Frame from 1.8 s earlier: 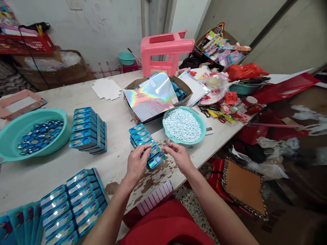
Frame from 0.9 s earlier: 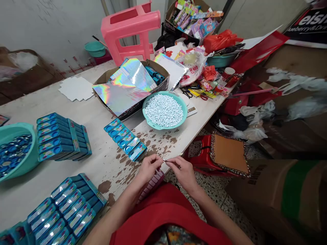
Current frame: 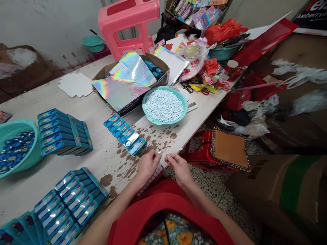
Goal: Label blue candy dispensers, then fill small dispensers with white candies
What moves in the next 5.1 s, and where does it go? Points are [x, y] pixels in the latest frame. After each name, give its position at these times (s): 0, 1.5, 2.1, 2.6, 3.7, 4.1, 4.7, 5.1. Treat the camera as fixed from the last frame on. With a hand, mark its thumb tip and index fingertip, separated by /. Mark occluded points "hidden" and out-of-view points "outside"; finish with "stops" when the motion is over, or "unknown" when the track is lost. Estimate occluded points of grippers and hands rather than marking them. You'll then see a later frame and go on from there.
holographic sticker sheet: [150, 182] [150, 182] [138, 187] [139, 185] [125, 192] [125, 192] [125, 192] [130, 195]
small holographic sticker: hidden hidden hidden hidden [116, 165] [121, 145] [124, 145] [119, 147]
left hand: [161, 156]/[159, 160] [130, 174]/[130, 171] [121, 195]/[124, 198] [121, 193]/[124, 192] [116, 167]/[123, 169] [119, 148]/[117, 146] [131, 158]/[122, 148] [122, 206]/[124, 202]
right hand: [168, 155]/[166, 157] [191, 162]/[194, 166] [148, 177]/[143, 168] [128, 194]/[123, 190] [120, 161]/[122, 163] [128, 140]/[130, 140] [126, 139]/[129, 128] [124, 194]/[118, 192]

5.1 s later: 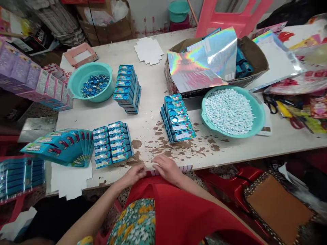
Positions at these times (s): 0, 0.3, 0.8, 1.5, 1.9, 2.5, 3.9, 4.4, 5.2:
holographic sticker sheet: [162, 171] [162, 166] [162, 164] [166, 169] [166, 169] [162, 166] [165, 166] [165, 166] [178, 170]
left hand: [149, 173]/[149, 170] [146, 164]/[145, 167] [147, 160]/[146, 164] [171, 119]/[170, 117] [169, 124]/[166, 123] [146, 165]/[142, 169] [169, 110]/[168, 107] [165, 116]/[161, 111] [170, 158]/[163, 163]
right hand: [156, 166]/[152, 161] [149, 169]/[146, 162] [147, 167]/[147, 166] [183, 117]/[183, 119] [186, 115]/[188, 113] [147, 169]/[143, 162] [180, 108]/[180, 110] [181, 107]/[187, 101] [193, 165]/[195, 157]

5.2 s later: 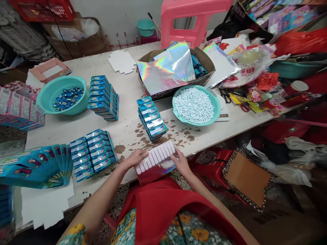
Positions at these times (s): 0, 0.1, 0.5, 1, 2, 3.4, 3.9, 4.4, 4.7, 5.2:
holographic sticker sheet: [156, 162] [159, 165] [168, 174] [168, 178] [170, 197] [176, 193] [152, 184] [144, 166] [144, 163] [145, 163]
left hand: [149, 154]/[145, 160] [152, 152]/[148, 157] [159, 159]/[154, 165] [153, 162]/[151, 166] [180, 176]/[179, 175] [154, 183]/[152, 179] [134, 179]/[135, 181] [120, 168]/[122, 169] [150, 155]/[151, 153] [155, 152]/[155, 155]
right hand: [171, 156]/[173, 149] [175, 157]/[176, 150] [185, 168]/[186, 159] [184, 175]/[181, 171] [183, 177]/[183, 172] [194, 180]/[191, 180] [166, 170]/[163, 170] [160, 153]/[157, 155] [162, 150]/[158, 148] [162, 158]/[156, 150]

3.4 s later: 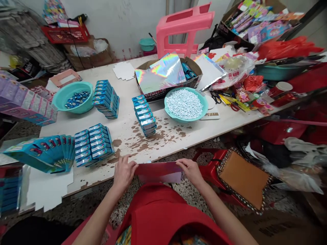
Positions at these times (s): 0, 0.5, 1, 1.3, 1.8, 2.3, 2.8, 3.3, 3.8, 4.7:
holographic sticker sheet: [158, 172] [140, 168] [136, 155] [135, 151] [137, 152] [137, 150] [127, 144] [127, 144] [127, 144] [138, 153]
small holographic sticker: hidden hidden hidden hidden hidden [149, 144] [141, 120] [136, 104] [141, 104] [141, 104]
left hand: [141, 165]/[140, 163] [125, 164]/[127, 167] [115, 156]/[117, 158] [142, 145]/[143, 144] [147, 144]/[147, 147] [146, 142]/[147, 146] [137, 118]/[140, 122] [130, 102]/[130, 100] [131, 114]/[131, 116] [143, 144]/[144, 147]
right hand: [177, 163]/[174, 165] [154, 156]/[152, 158] [150, 144]/[148, 146] [153, 142]/[150, 141] [152, 149]/[147, 142] [151, 145]/[152, 148] [141, 115]/[142, 117] [138, 100]/[139, 100] [147, 98]/[148, 95] [146, 146]/[146, 146]

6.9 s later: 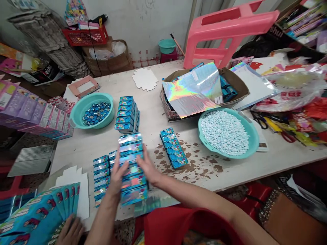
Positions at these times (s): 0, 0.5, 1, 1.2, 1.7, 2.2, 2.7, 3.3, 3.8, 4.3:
stack of blue candy dispensers: [132, 169] [96, 183] stops
holographic sticker sheet: [151, 202] [151, 202] [166, 196] [167, 197] [167, 195] [170, 196] [170, 196] [163, 200] [166, 196] [166, 194]
small holographic sticker: hidden hidden hidden hidden [177, 187] [180, 169] [181, 162] stops
small holographic sticker: hidden hidden hidden hidden hidden hidden hidden hidden [174, 188] [176, 161]
left hand: [128, 160]/[122, 149] [95, 171]/[81, 161] [169, 185]/[170, 185] [171, 181]/[170, 184] [170, 180]/[171, 182] [176, 171]/[176, 171] [173, 163]/[171, 161] [168, 185]/[166, 189] [168, 178]/[170, 174] [174, 161]/[173, 159]

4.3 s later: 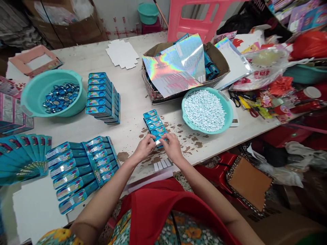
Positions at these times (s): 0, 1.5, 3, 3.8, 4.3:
small holographic sticker: hidden [152, 167] [158, 131] stops
small holographic sticker: hidden hidden hidden [149, 171] [153, 136]
left hand: [157, 143]/[156, 141] [147, 167]/[147, 169] [151, 155]/[149, 153] [145, 168]/[144, 170] [153, 138]/[151, 138]
right hand: [161, 139]/[162, 141] [155, 171]/[154, 170] [165, 132]/[165, 130] [153, 170]/[154, 171] [157, 134]/[157, 135]

